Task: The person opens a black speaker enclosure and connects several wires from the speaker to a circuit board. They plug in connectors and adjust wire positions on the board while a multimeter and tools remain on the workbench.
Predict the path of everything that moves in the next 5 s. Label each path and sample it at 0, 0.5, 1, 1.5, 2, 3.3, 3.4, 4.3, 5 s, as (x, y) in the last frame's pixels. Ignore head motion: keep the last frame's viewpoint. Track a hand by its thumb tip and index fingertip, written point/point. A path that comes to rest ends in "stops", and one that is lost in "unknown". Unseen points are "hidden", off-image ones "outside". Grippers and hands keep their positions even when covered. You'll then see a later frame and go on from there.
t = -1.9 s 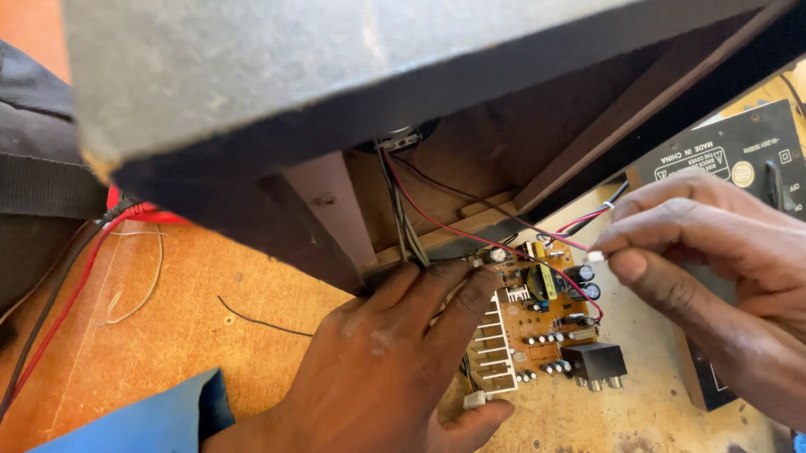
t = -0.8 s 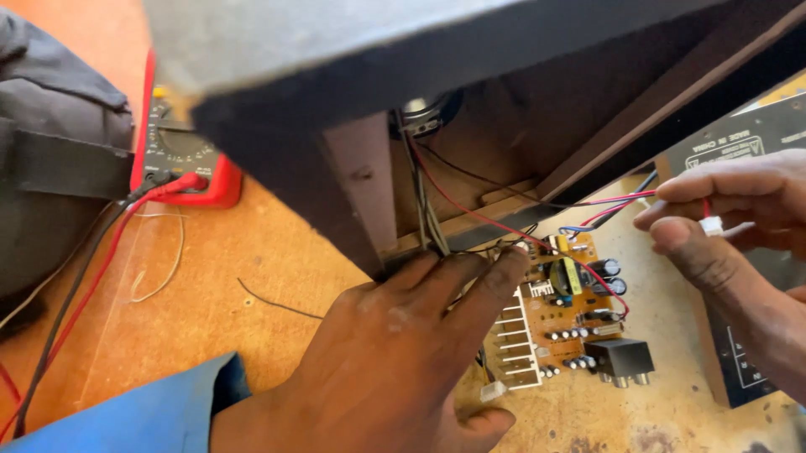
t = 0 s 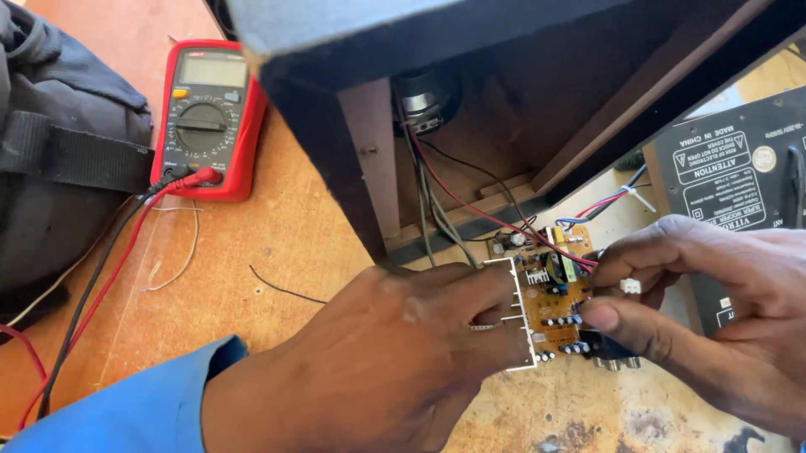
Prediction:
red and black speaker wire with white plug: (511, 201) (534, 200) (504, 202) (502, 203) (496, 206) (509, 210) (516, 205) (523, 206) (523, 193)
grey cable with small connector: (427, 247) (428, 242) (429, 233) (432, 231) (436, 227) (478, 253) stops
left hand: (483, 362)/(520, 349) (451, 333)/(471, 338) (472, 328)/(486, 334) (490, 327)/(506, 318) (529, 326)/(532, 320) (527, 371)/(489, 354) (527, 363)/(488, 355) (523, 366)/(492, 358) (525, 383)/(500, 353)
right hand: (585, 311)/(599, 286) (621, 295)/(630, 284) (612, 281)/(574, 245) (565, 337)/(541, 316) (554, 347)/(564, 346) (552, 347)/(563, 354) (558, 346)/(573, 352) (556, 342)/(563, 343) (568, 341)/(581, 319)

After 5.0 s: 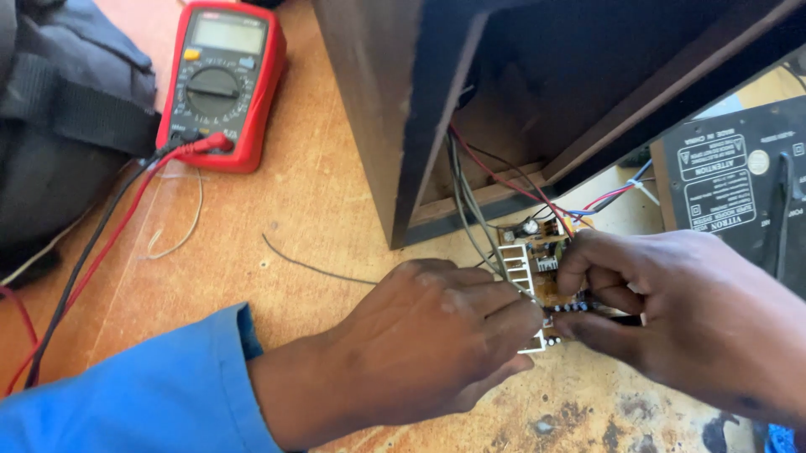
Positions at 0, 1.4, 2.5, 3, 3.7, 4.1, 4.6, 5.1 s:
brown amplifier circuit board: (554, 287) (574, 288) (565, 288) (570, 288) (558, 299) (575, 296) stops
red and black speaker wire with white plug: (529, 182) (535, 186) (552, 202) (578, 164) (573, 146) (586, 146) (596, 153) (598, 157)
grey cable with small connector: (491, 239) (540, 210) stops
left hand: (526, 364)/(504, 334) (542, 358)/(530, 218) (521, 360)/(516, 261) (513, 338)/(526, 255) (500, 356)/(534, 264) (503, 356)/(537, 268) (531, 342)/(538, 271) (529, 342)/(536, 270)
right hand: (565, 328)/(578, 307) (638, 238)/(621, 249) (704, 229)/(668, 208) (608, 241)/(606, 222) (567, 247)/(552, 217) (576, 235)/(559, 231) (576, 234)/(558, 202) (575, 240)/(553, 220)

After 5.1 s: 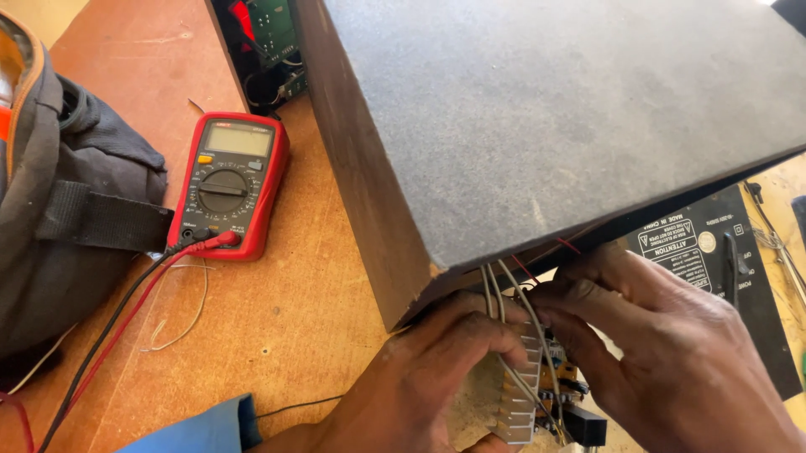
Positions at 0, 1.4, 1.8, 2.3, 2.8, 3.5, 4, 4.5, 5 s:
brown amplifier circuit board: (557, 384) (552, 391) (559, 385) (562, 382) (557, 382) (558, 380) (558, 380) (563, 381) (581, 385)
red and black speaker wire with white plug: (569, 247) (547, 246) (568, 268) stops
grey cable with wide white connector: (496, 310) (496, 310) (496, 310) (496, 310) (530, 310) (532, 312) (531, 320) (529, 309) (529, 309)
left hand: (523, 443)/(524, 362) (512, 431)/(504, 349) (498, 430)/(508, 343) (502, 428)/(509, 348) (485, 419)/(509, 353) (487, 425)/(513, 365) (494, 429)/(508, 372) (505, 443)/(511, 374) (537, 434)/(513, 393)
right hand: (557, 320)/(536, 301) (566, 322)/(523, 306) (636, 300)/(595, 318) (601, 399)/(571, 364) (617, 377)/(592, 321) (619, 364)/(593, 317) (616, 387)/(588, 342) (618, 322)/(592, 300) (626, 286)/(595, 265)

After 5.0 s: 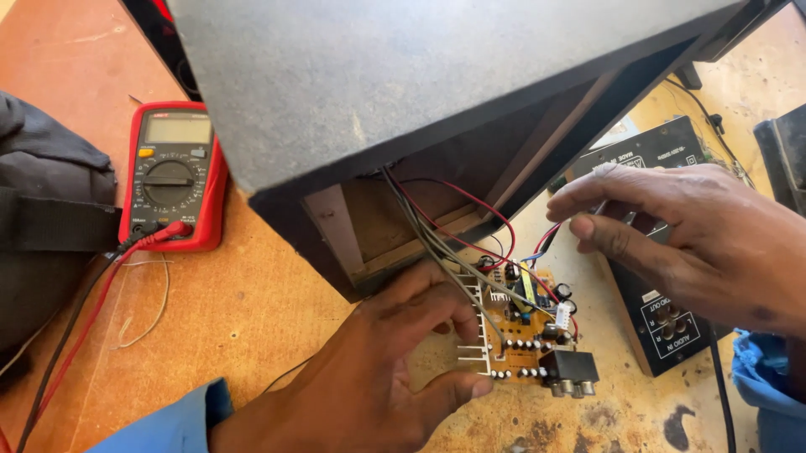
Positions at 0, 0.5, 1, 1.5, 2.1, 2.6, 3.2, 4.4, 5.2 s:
brown amplifier circuit board: (524, 327) (534, 327) (549, 321) (568, 359) (575, 353) (505, 342) (488, 338) stops
grey cable with small connector: (447, 267) (447, 267) (447, 267) (447, 267) (447, 267) (447, 267) (447, 267) (469, 241) (462, 260)
left hand: (485, 379)/(461, 343) (485, 356)/(455, 343) (482, 348)/(469, 328) (489, 404)/(507, 276) (499, 423)/(479, 256) (495, 416)/(480, 241) (467, 406)/(479, 250) (450, 387)/(480, 262) (465, 387)/(474, 267)
right hand: (573, 229)/(548, 214) (579, 223)/(552, 208) (575, 215)/(548, 226) (565, 252)/(525, 251) (561, 256)/(523, 252) (553, 288)/(528, 289) (501, 355)/(480, 334) (536, 235)/(550, 269) (508, 304)/(508, 304)

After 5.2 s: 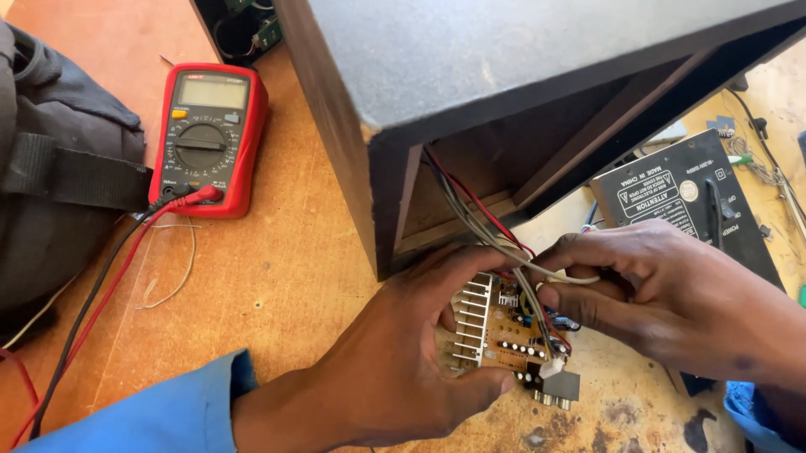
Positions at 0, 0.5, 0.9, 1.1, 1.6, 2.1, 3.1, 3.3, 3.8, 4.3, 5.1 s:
brown amplifier circuit board: (514, 332) (525, 326) (525, 326) (525, 326) (525, 326) (525, 326) (525, 326) (525, 326) (525, 326) (534, 324) (532, 327)
red and black speaker wire with white plug: (494, 220) (494, 220) (494, 220) (494, 220) (515, 235) (513, 235) (515, 210) (511, 215) (512, 220) (522, 203) (518, 213)
grey cable with wide white connector: (514, 267) (490, 295) (477, 282) (477, 262) (477, 263) (472, 254) (446, 243) (448, 243) (450, 243) (475, 250) (465, 253)
grey cable with small connector: (501, 249) (515, 246) (495, 285) (481, 257) (474, 240) hidden hidden hidden hidden hidden (464, 244)
left hand: (504, 377)/(521, 256) (513, 346)/(504, 285) (501, 320)/(502, 259) (521, 332)/(515, 303) (506, 337)/(503, 288) (508, 364)/(494, 286) (520, 344)/(461, 306) (524, 345)/(465, 304) (522, 348)/(471, 298) (504, 375)/(500, 290) (486, 376)/(483, 304)
right hand: (543, 297)/(540, 298) (565, 282)/(568, 265) (526, 353)/(532, 352) (507, 390)/(517, 359) (537, 300)/(534, 267) (506, 292)/(514, 272) (538, 247)/(555, 268) (534, 251)/(535, 266) (516, 271)/(559, 295) (515, 260)/(529, 275) (509, 269)/(523, 274)

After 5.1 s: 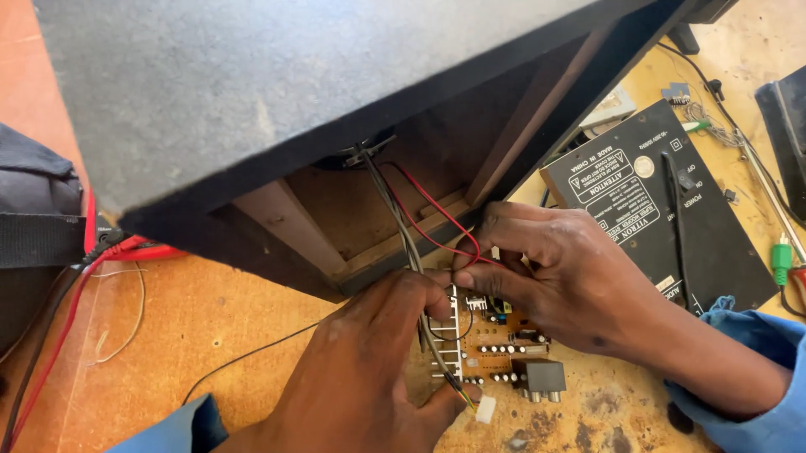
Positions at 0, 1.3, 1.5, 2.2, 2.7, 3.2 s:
brown amplifier circuit board: (496, 330) (494, 328) (495, 328) (539, 351) (487, 284) (524, 316)
red and black speaker wire with white plug: (453, 220) (476, 185) (483, 188) (438, 241) stops
grey cable with wide white connector: (416, 264) (418, 264) (417, 261) (397, 261) (393, 244) (387, 263)
left hand: (452, 388)/(437, 315) (449, 392)/(446, 307) (453, 395)/(443, 305) (476, 371)/(438, 319) (419, 278)/(439, 291) (473, 363)/(464, 312)
right hand: (458, 276)/(479, 276) (490, 257)/(504, 271) (498, 271)/(518, 275) (572, 219)/(550, 211) (583, 214)/(531, 213) (465, 346)/(556, 190)

